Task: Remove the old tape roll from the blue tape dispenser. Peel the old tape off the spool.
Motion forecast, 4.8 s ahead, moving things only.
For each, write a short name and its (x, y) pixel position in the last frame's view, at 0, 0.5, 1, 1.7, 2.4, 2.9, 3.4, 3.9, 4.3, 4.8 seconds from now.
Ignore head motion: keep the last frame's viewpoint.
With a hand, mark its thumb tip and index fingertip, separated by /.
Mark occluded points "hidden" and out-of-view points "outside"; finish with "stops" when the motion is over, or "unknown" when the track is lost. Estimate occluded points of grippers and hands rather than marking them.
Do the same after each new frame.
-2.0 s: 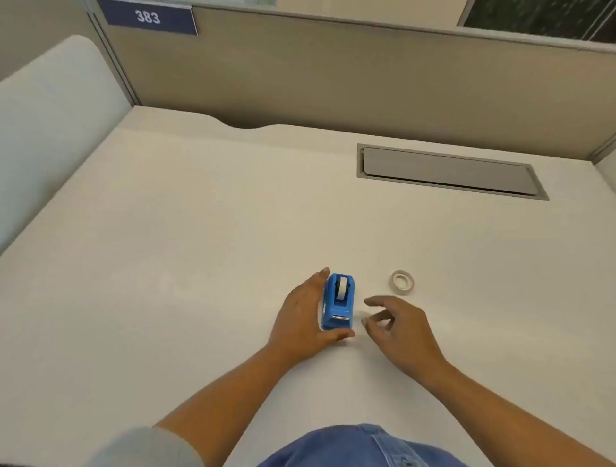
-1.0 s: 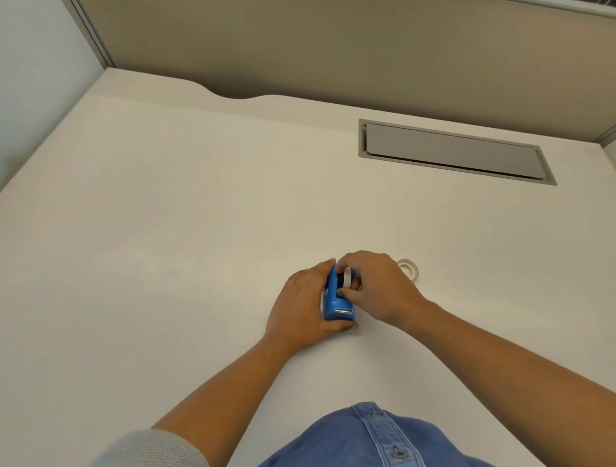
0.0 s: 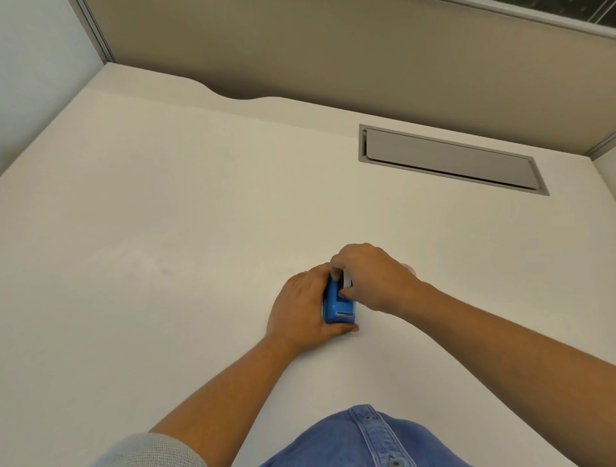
white tape roll: (347, 280) (356, 281) (387, 354) (403, 374) (407, 394) (417, 377) (434, 366) (418, 357) (424, 325) (406, 309)
black spool: (343, 281) (350, 281) (378, 352) (388, 374) (352, 399) (392, 357) (415, 368) (412, 353) (397, 331) (378, 309)
left hand: (359, 324)/(338, 274) (362, 330)/(339, 269) (390, 369)/(375, 332) (423, 401)/(391, 355) (356, 330)/(385, 391) (395, 364)/(405, 346) (417, 387)/(407, 348) (418, 373)/(408, 338) (395, 347)/(386, 320) (376, 324)/(369, 301)
right hand: (344, 286)/(337, 279) (350, 292)/(343, 283) (371, 363)/(369, 355) (388, 419)/(388, 344) (383, 425)/(393, 367) (390, 408)/(403, 346) (411, 396)/(419, 335) (400, 385)/(406, 328) (407, 353)/(419, 300) (397, 322)/(404, 298)

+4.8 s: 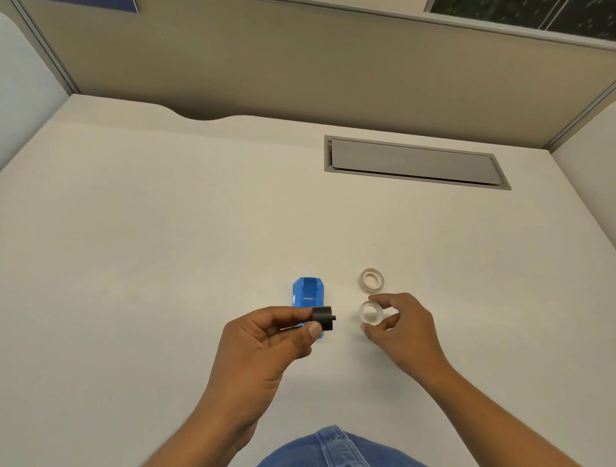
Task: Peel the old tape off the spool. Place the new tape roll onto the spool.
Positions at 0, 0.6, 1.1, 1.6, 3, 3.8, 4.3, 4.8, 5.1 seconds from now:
clear beige tape roll: (372, 280) (372, 280) (373, 280) (373, 280) (354, 356) (339, 361) (337, 360) (334, 341) (326, 313)
black spool: (322, 318) (323, 318) (327, 321) (322, 324) (330, 352) (328, 355) (327, 356) (326, 341) (318, 315)
left hand: (318, 332)/(316, 310) (319, 330)/(316, 311) (324, 334)/(319, 314) (318, 333)/(313, 317) (326, 370)/(324, 343) (329, 378)/(327, 346) (323, 363)/(328, 345) (317, 341)/(322, 337) (311, 313)/(315, 311)
right hand: (364, 327)/(369, 302) (357, 338)/(367, 310) (368, 294)/(377, 275) (364, 291)/(372, 264) (350, 383)/(353, 330) (346, 367)/(345, 348) (347, 361)/(343, 350) (341, 341)/(338, 334) (331, 312)/(329, 310)

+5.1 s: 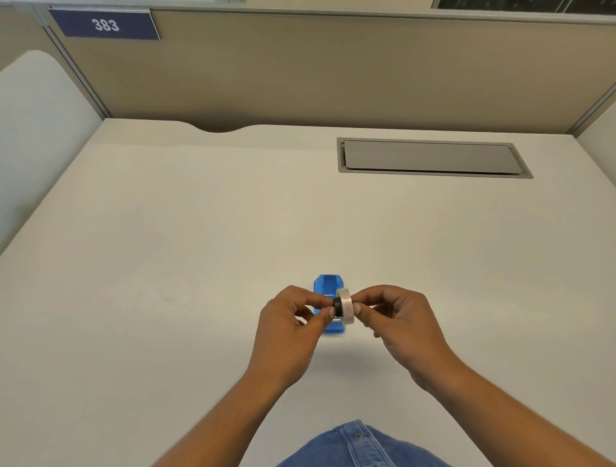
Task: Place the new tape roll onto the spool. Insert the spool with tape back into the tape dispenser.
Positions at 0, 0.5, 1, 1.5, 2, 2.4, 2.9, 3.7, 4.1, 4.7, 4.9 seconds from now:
clear beige tape roll: (346, 305) (333, 283) (334, 286) (335, 284) (332, 286) (333, 287) stops
black spool: (339, 307) (328, 283) (328, 285) (329, 284) (327, 285) (328, 285) (327, 287) (333, 288) stops
left hand: (331, 306)/(335, 304) (319, 282)/(322, 279) (321, 285)/(320, 279) (341, 327)/(315, 264) (340, 325)/(321, 267) (341, 324)/(320, 268) (342, 323)/(320, 268) (341, 328)/(323, 268) (329, 298)/(318, 258) (329, 286)/(318, 259) (326, 280)/(317, 261)
right hand: (351, 304)/(349, 302) (336, 280)/(335, 280) (341, 286)/(337, 283) (334, 298)/(328, 267) (335, 294)/(325, 277) (336, 298)/(339, 292) (335, 303)/(327, 287) (328, 298)/(325, 275) (328, 285)/(336, 273) (328, 290)/(324, 275) (327, 288)/(323, 272)

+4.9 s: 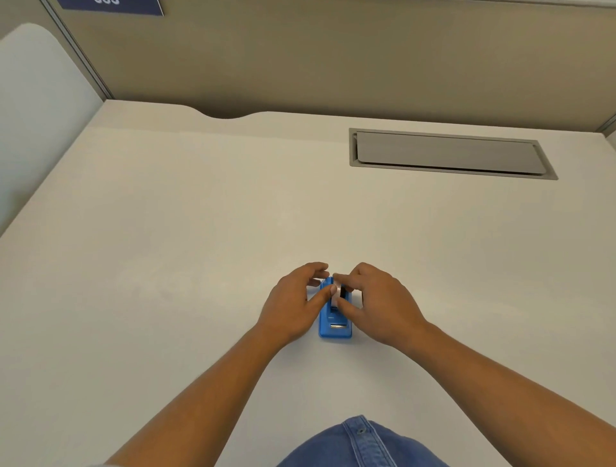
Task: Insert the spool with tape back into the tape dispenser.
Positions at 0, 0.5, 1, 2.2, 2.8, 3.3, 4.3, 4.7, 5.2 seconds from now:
left hand: (334, 284)/(325, 262) (333, 278)/(326, 262) (339, 278)/(332, 268) (317, 286)/(331, 274) (327, 293)/(332, 287) (314, 291)/(319, 293) (344, 287)/(345, 287) (337, 324)/(337, 274) (335, 337)/(328, 264)
right hand: (334, 293)/(330, 275) (340, 284)/(336, 286) (340, 278)/(333, 275) (336, 309)/(338, 277) (334, 303)/(336, 276) (332, 303)/(337, 277) (348, 297)/(344, 289) (348, 301)/(345, 301) (344, 324)/(340, 323)

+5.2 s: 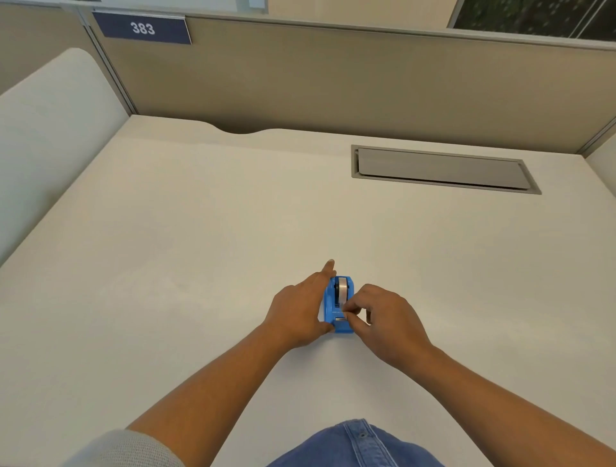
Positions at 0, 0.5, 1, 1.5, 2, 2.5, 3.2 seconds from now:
right hand: (346, 311)/(342, 311) (344, 340)/(343, 338) (345, 349)/(351, 345) (343, 341)/(349, 339) (355, 336)/(358, 338) (341, 324)/(354, 327) (340, 333)/(357, 328)

